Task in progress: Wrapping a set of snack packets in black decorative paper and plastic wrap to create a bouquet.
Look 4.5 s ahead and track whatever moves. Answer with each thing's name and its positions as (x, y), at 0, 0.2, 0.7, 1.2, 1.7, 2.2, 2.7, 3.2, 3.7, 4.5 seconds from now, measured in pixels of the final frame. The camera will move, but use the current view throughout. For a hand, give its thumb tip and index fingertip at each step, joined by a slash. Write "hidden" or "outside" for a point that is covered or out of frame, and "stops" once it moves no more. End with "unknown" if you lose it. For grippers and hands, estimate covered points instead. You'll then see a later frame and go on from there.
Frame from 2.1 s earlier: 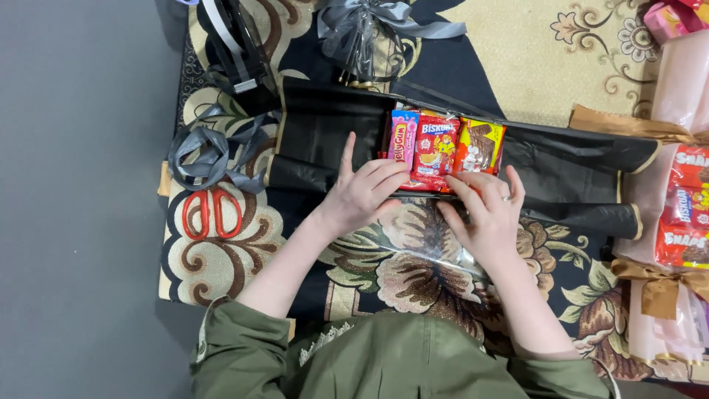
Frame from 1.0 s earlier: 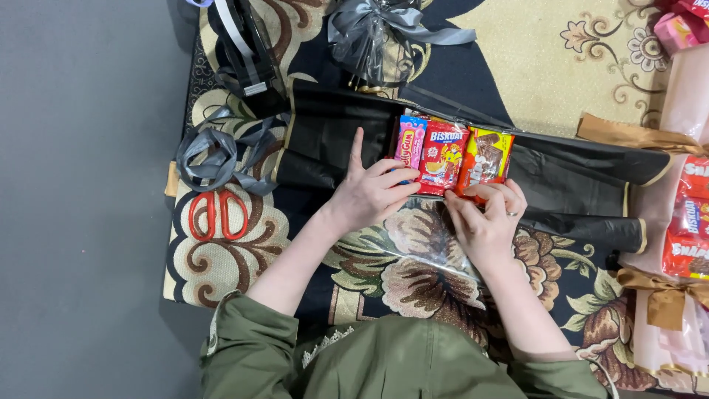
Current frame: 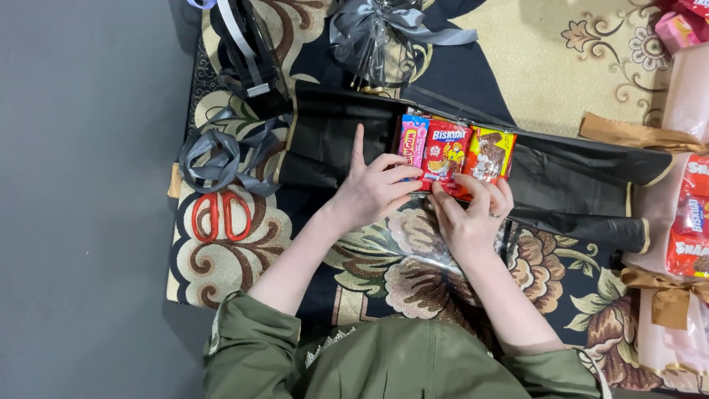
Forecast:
small piece of clear tape: hidden hidden hidden (258, 88) (261, 95) (265, 105) (260, 103) (249, 110) (430, 173) (450, 163)
left hand: (411, 192)/(420, 182) (405, 182)/(413, 175) (241, 83)/(246, 83) (253, 83)/(262, 86) (259, 98)/(263, 95) (265, 107)/(264, 107) (260, 106)/(259, 107) (255, 115)/(256, 118) (411, 193)/(426, 162) (416, 190)/(440, 153)
right hand: (436, 188)/(438, 190) (436, 186)/(438, 194) (436, 187)/(439, 194) (428, 190)/(439, 198) (435, 183)/(437, 193) (435, 185)/(438, 192) (436, 184)/(438, 191) (434, 185)/(438, 191) (435, 190)/(439, 187) (453, 165)/(457, 162)

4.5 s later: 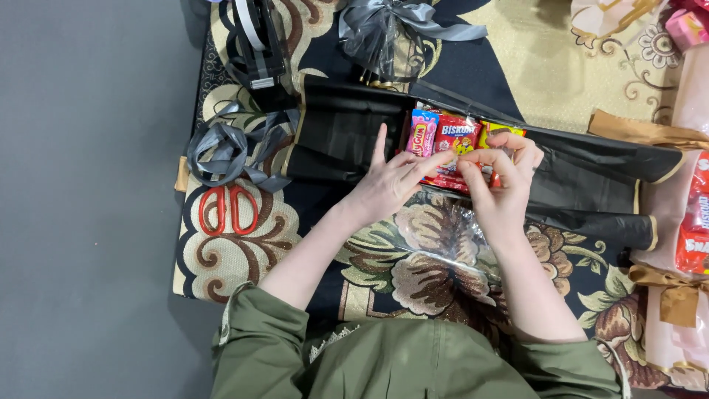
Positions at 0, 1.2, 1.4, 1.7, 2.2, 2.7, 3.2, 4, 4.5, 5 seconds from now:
small piece of clear tape: (458, 158) (431, 181) (428, 185) (427, 185) (421, 184) hidden hidden hidden hidden hidden
left hand: (422, 187)/(448, 148) (422, 186)/(436, 143) (421, 187)/(436, 142) (423, 187)/(439, 143) (407, 179)/(410, 180) (387, 158)/(389, 160) (403, 150)/(398, 155) (471, 200)/(482, 179) (472, 196)/(482, 192) (473, 195)/(482, 191)
right hand: (461, 161)/(465, 158) (431, 184)/(440, 176) (431, 188)/(437, 182) (428, 182)/(434, 182) (430, 185)/(435, 181) (450, 193)/(459, 167) (451, 195)/(456, 173) (506, 212)/(513, 200) (509, 214)/(514, 211) (514, 193)/(507, 178)

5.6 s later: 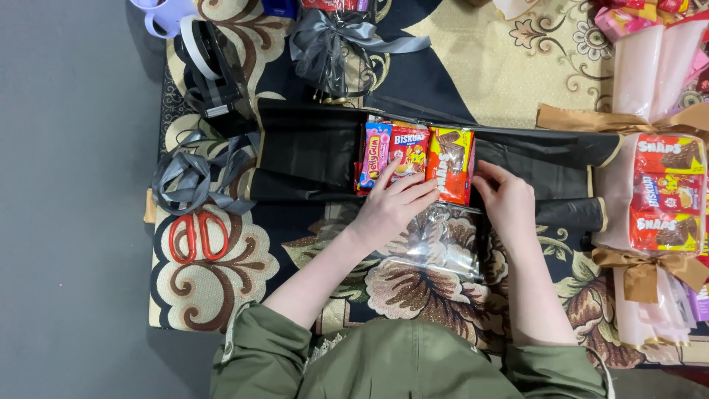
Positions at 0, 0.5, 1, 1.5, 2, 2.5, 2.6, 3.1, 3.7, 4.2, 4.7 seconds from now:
bundle of colorful snack packets: (415, 161) (416, 161) (418, 160) (415, 161) (415, 163) (416, 164) (416, 165) (417, 163) (414, 214) stops
black gold-edged wrapping paper: (424, 164) (424, 164) (426, 163) (426, 166) (428, 165) (427, 167) (426, 167) (424, 168) (424, 220) stops
left hand: (429, 199)/(438, 193) (429, 198)/(439, 193) (404, 170)/(404, 147) (418, 148)/(411, 116) (417, 154)/(409, 129) (404, 169)/(397, 132) (405, 169)/(396, 132) (381, 212)/(397, 161) (374, 259)/(387, 225) (362, 254)/(359, 247) (338, 254)/(340, 247)
right hand: (476, 180)/(476, 165) (467, 177)/(460, 168) (466, 174)/(468, 147) (437, 145)/(435, 117) (419, 134)/(424, 131) (458, 205)/(451, 191) (464, 213)/(462, 195) (448, 215)/(456, 183) (451, 262)/(456, 235) (461, 260)/(463, 248) (496, 264)/(492, 256)

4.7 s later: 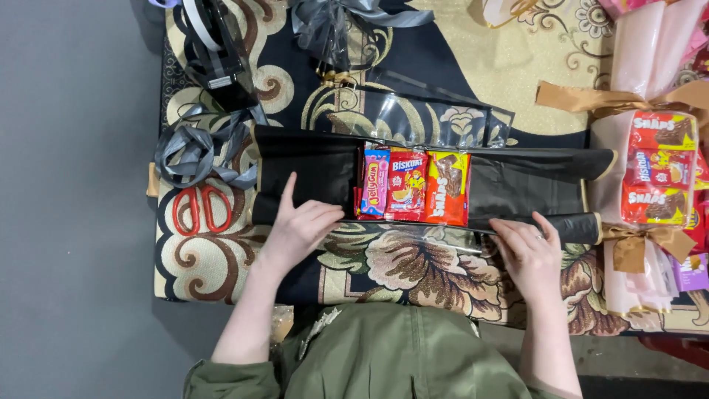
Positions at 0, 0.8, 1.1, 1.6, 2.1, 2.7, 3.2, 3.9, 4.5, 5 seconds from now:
bundle of colorful snack packets: (413, 184) (413, 184) (413, 184) (413, 184) (413, 184) (413, 183) (411, 187) (413, 185) (417, 189) (422, 150)
black gold-edged wrapping paper: (424, 187) (422, 188) (423, 187) (422, 188) (423, 186) (424, 185) (422, 189) (423, 186) (426, 189) (430, 152)
clear plastic wrap sheet with black border: (418, 166) (418, 166) (418, 166) (418, 166) (418, 166) (418, 166) (418, 166) (420, 163) (423, 139) (454, 60)
left hand: (340, 221)/(343, 215) (304, 162)/(307, 136) (305, 132)/(318, 134) (342, 141)/(340, 132) (356, 146)/(360, 133) (365, 163)/(384, 128) (382, 207)/(384, 146) (419, 228)/(421, 148) (402, 230)/(440, 167) (438, 190)/(447, 130)
right hand: (494, 231)/(490, 224) (555, 179)/(565, 145) (561, 162)/(562, 159) (499, 160)/(500, 147) (482, 166)/(481, 137) (459, 187)/(462, 123) (439, 216)/(445, 146) (463, 137)/(461, 111) (493, 112)/(494, 107) (588, 126)/(581, 121)

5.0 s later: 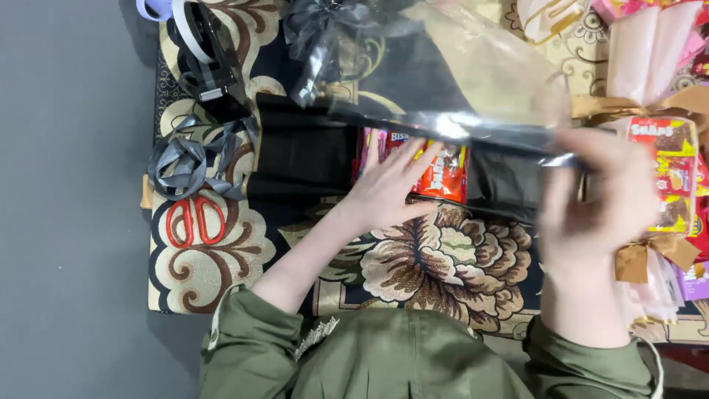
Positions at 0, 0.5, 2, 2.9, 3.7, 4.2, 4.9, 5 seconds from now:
clear plastic wrap sheet with black border: (438, 78) (411, 135) (435, 148) (434, 147) (427, 179) (441, 155) (435, 154) (435, 154)
left hand: (429, 204)/(436, 145) (414, 230)/(408, 150) (258, 157)/(245, 127) (258, 160)/(248, 150) (201, 131)/(211, 125) (203, 70)/(212, 96) (271, 111)/(264, 114) (271, 110)/(263, 115)
right hand: (569, 146)/(562, 141) (397, 233)/(390, 221) (601, 202)/(615, 193) (598, 203)/(623, 196) (698, 195)/(705, 167) unknown

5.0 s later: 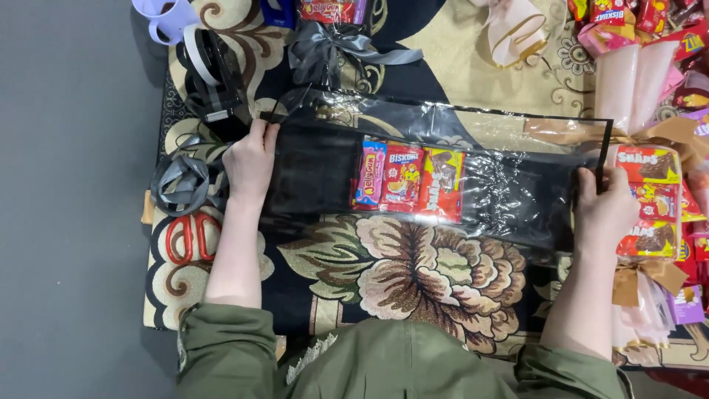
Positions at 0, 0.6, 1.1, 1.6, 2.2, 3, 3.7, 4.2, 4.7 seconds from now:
bundle of colorful snack packets: (408, 180) (408, 180) (409, 177) (410, 185) (407, 183) (407, 194) (404, 190) (405, 194) (408, 229)
black gold-edged wrapping paper: (417, 183) (417, 183) (419, 182) (421, 190) (418, 190) (418, 199) (416, 195) (417, 196) (418, 216)
clear plastic wrap sheet with black border: (432, 173) (428, 173) (424, 175) (425, 186) (421, 186) (420, 193) (417, 192) (417, 194) (413, 213)
left hand: (274, 128)/(266, 132) (287, 131)/(266, 101) (388, 231)/(402, 142) (402, 217)/(391, 134) (394, 219)/(387, 178) (398, 230)/(394, 175) (388, 240)/(397, 226) (362, 230)/(392, 226) (336, 225)/(388, 223)
right hand: (583, 170)/(600, 176) (592, 169)/(619, 159) (422, 206)/(445, 140) (420, 188)/(435, 149) (419, 160)/(416, 143) (413, 147)/(412, 156) (414, 140)/(415, 158) (418, 138)/(419, 159) (433, 195)/(422, 183)

